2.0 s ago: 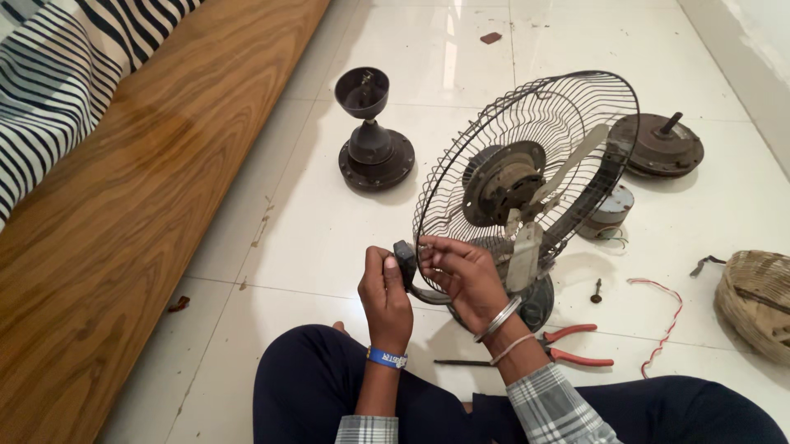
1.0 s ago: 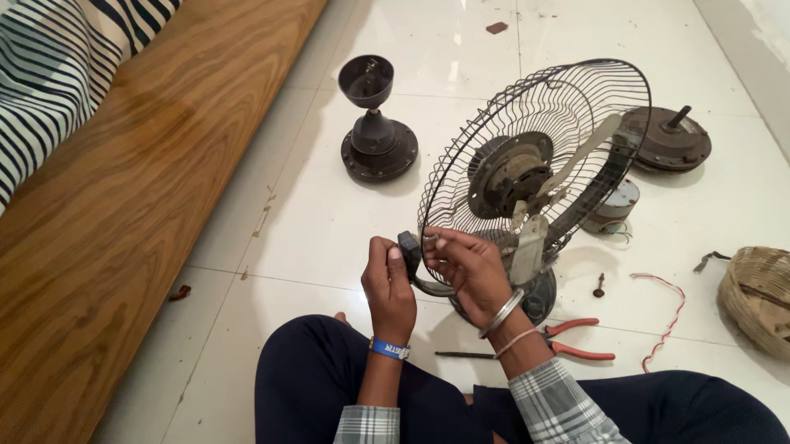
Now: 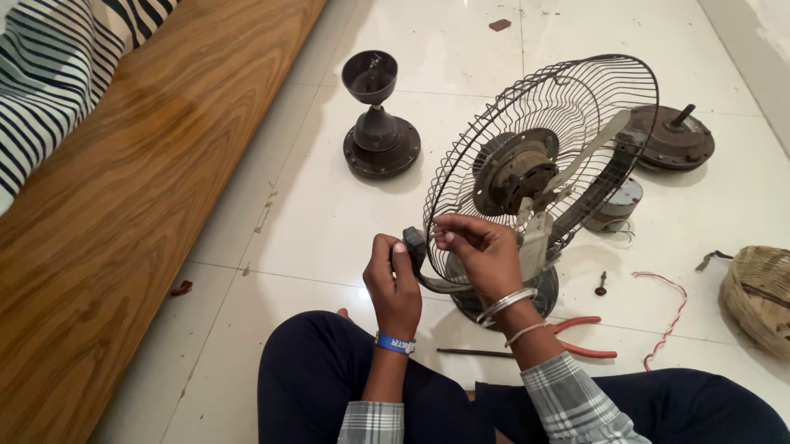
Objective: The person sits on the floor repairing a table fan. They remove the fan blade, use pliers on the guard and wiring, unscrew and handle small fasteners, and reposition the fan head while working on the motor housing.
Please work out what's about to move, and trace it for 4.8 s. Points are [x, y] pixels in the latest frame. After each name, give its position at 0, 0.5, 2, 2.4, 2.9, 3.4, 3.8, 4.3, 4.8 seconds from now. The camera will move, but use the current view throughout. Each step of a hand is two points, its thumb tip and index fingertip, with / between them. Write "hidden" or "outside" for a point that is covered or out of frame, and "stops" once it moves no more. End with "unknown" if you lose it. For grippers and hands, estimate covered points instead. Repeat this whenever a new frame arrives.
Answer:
left hand: [398, 241]/[402, 257] [396, 242]/[400, 250] [402, 248]/[407, 253] [403, 245]/[408, 249] [415, 252]/[408, 241] [434, 260]/[423, 230] [435, 259]/[425, 232] [431, 258]/[420, 231] [430, 258]/[417, 232]
right hand: [445, 236]/[440, 221] [442, 250]/[443, 229] [427, 275]/[441, 230] [431, 266]/[438, 228] [443, 243]/[441, 234] [445, 245]/[445, 246] [441, 243]/[450, 255] [504, 322]/[497, 329] [581, 285]/[578, 274]

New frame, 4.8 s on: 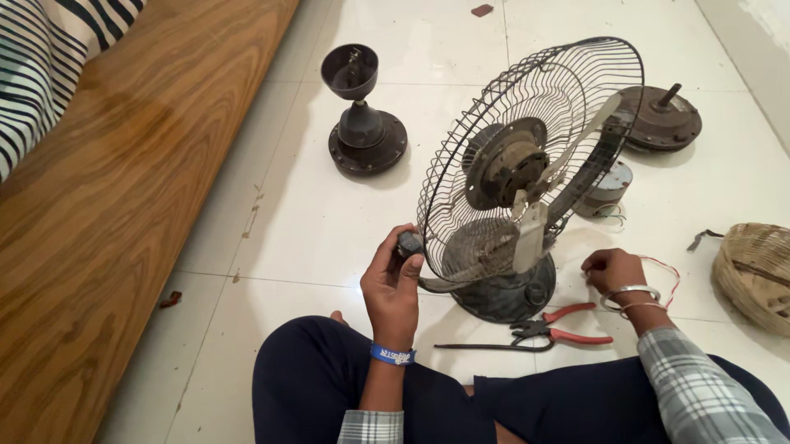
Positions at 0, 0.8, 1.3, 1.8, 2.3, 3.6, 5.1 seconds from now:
table fan with wire guard: [518, 178] [517, 179] [517, 182] [514, 184] [484, 184] [446, 136] [445, 138]
red-handled pliers: [555, 328] [552, 328] [614, 278] [568, 273] [563, 243] [569, 328] [540, 282]
left hand: [424, 252]/[410, 227] [445, 271]/[425, 248] [469, 285]/[440, 249] [456, 302]/[433, 277] [484, 310]/[492, 294] [496, 237]/[511, 229] [498, 235]/[515, 226]
right hand: [575, 268]/[572, 258] [571, 340]/[559, 296] [614, 301]/[632, 285] [541, 290]/[539, 284] [533, 248]/[535, 243] [566, 357]/[535, 325] [553, 300]/[513, 292]

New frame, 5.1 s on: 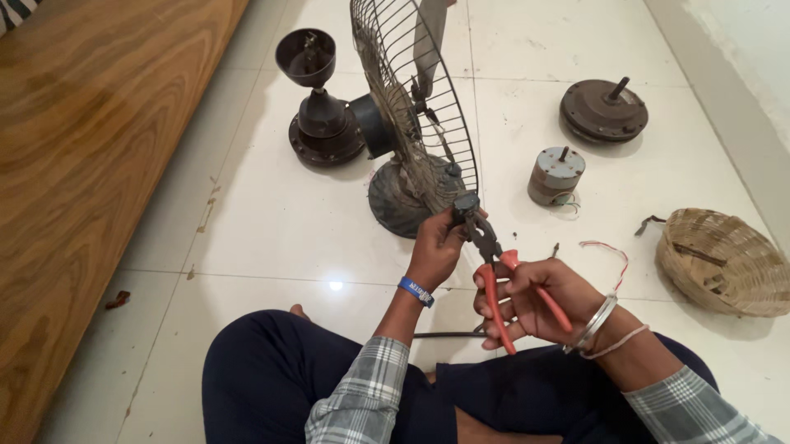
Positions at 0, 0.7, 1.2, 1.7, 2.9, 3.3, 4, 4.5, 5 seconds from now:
red-handled pliers: [501, 269] [512, 263] [529, 251] [510, 277] [507, 286] stops
right hand: [516, 286]/[478, 280] [506, 279]/[507, 285] [528, 258]/[550, 249] [505, 289]/[518, 274] [479, 221]/[489, 222] [483, 212]/[476, 223] [480, 226]/[493, 220] [478, 229]/[490, 209] [477, 229]/[487, 210]

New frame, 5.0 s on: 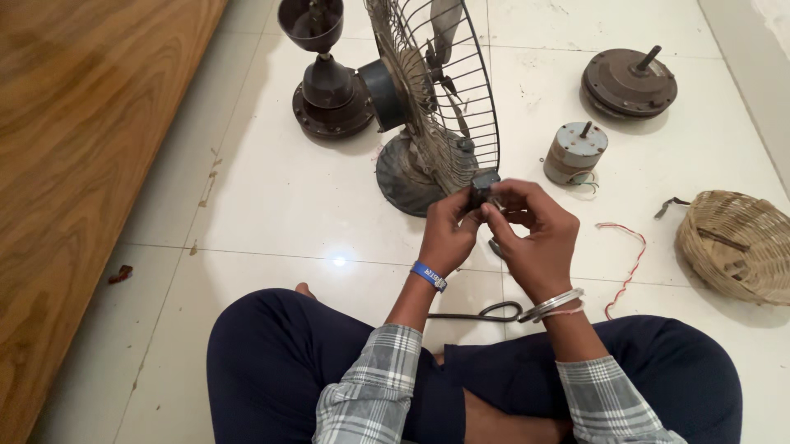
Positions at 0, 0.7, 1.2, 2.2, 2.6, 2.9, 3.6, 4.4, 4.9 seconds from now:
table fan with wire guard: [423, 104] [421, 104] [420, 105] [407, 113] [414, 113] [437, 114] [454, 122] stops
long metal bolt: [492, 202] [546, 215] [544, 235] hidden hidden hidden hidden [548, 244] [548, 244]
left hand: [482, 209]/[490, 195] [488, 211]/[498, 193] [491, 205]/[491, 194] [414, 219]/[381, 179] [369, 219]/[368, 179] [357, 208]/[369, 167] [333, 179]/[365, 145] [340, 186]/[338, 169] [324, 168]/[329, 147]
right hand: [486, 208]/[497, 189] [555, 235]/[556, 229] [538, 245]/[543, 238] [512, 254]/[518, 241] [509, 254]/[514, 240] [507, 255]/[511, 242] [507, 260]/[510, 251] [486, 200]/[494, 197] [481, 207]/[487, 210]

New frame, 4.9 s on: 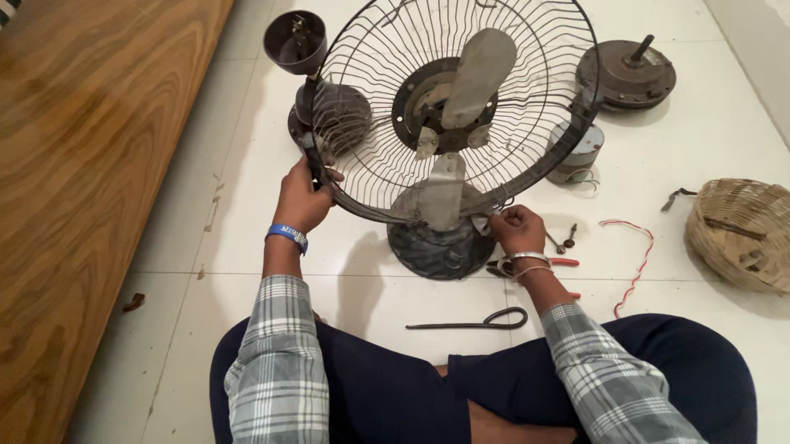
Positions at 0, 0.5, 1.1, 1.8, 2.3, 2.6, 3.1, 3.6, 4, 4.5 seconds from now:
left hand: [328, 182]/[332, 161] [321, 219]/[310, 208] [493, 257]/[474, 218] [497, 240]/[489, 224] [498, 259]/[502, 226] [490, 231]/[491, 213] [492, 222]/[489, 217] [496, 225]/[491, 225] [493, 238]/[484, 226] [488, 235]/[485, 191]
right hand: [488, 208]/[494, 212] [494, 209]/[493, 217] [488, 220]/[484, 222] [501, 236]/[500, 218] [497, 219]/[501, 211] [494, 215]/[496, 208] [497, 213]/[487, 215] [490, 222]/[485, 221] [499, 222]/[504, 224] [492, 219]/[498, 231]

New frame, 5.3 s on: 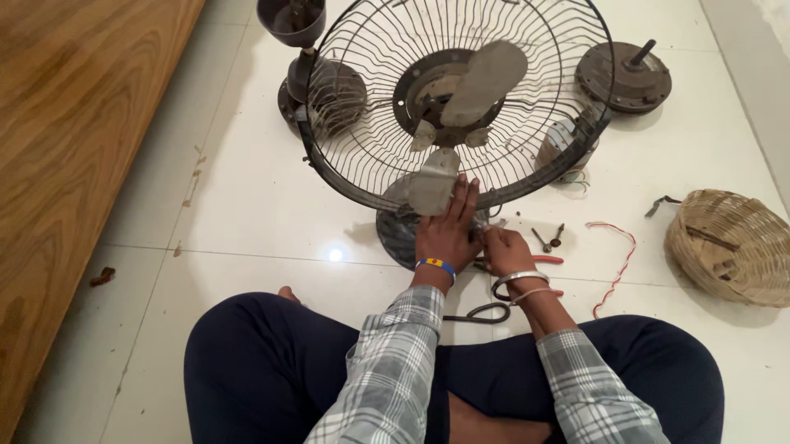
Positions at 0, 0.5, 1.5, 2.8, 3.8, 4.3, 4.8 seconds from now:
table fan with wire guard: [449, 121] [456, 119] [460, 117] [465, 127] [456, 120] [443, 120] [442, 121]
left hand: [485, 228]/[478, 171] [494, 231]/[482, 172] [453, 236]/[450, 237] [409, 223]/[408, 217] [419, 210]/[410, 192] [415, 220]/[401, 216] [482, 229]/[477, 215]
right hand: [484, 222]/[479, 244] [487, 229]/[482, 252] [486, 232]/[498, 238] [484, 220]/[486, 211] [455, 245]/[452, 232] [497, 221]/[501, 211] [479, 225]/[484, 219]

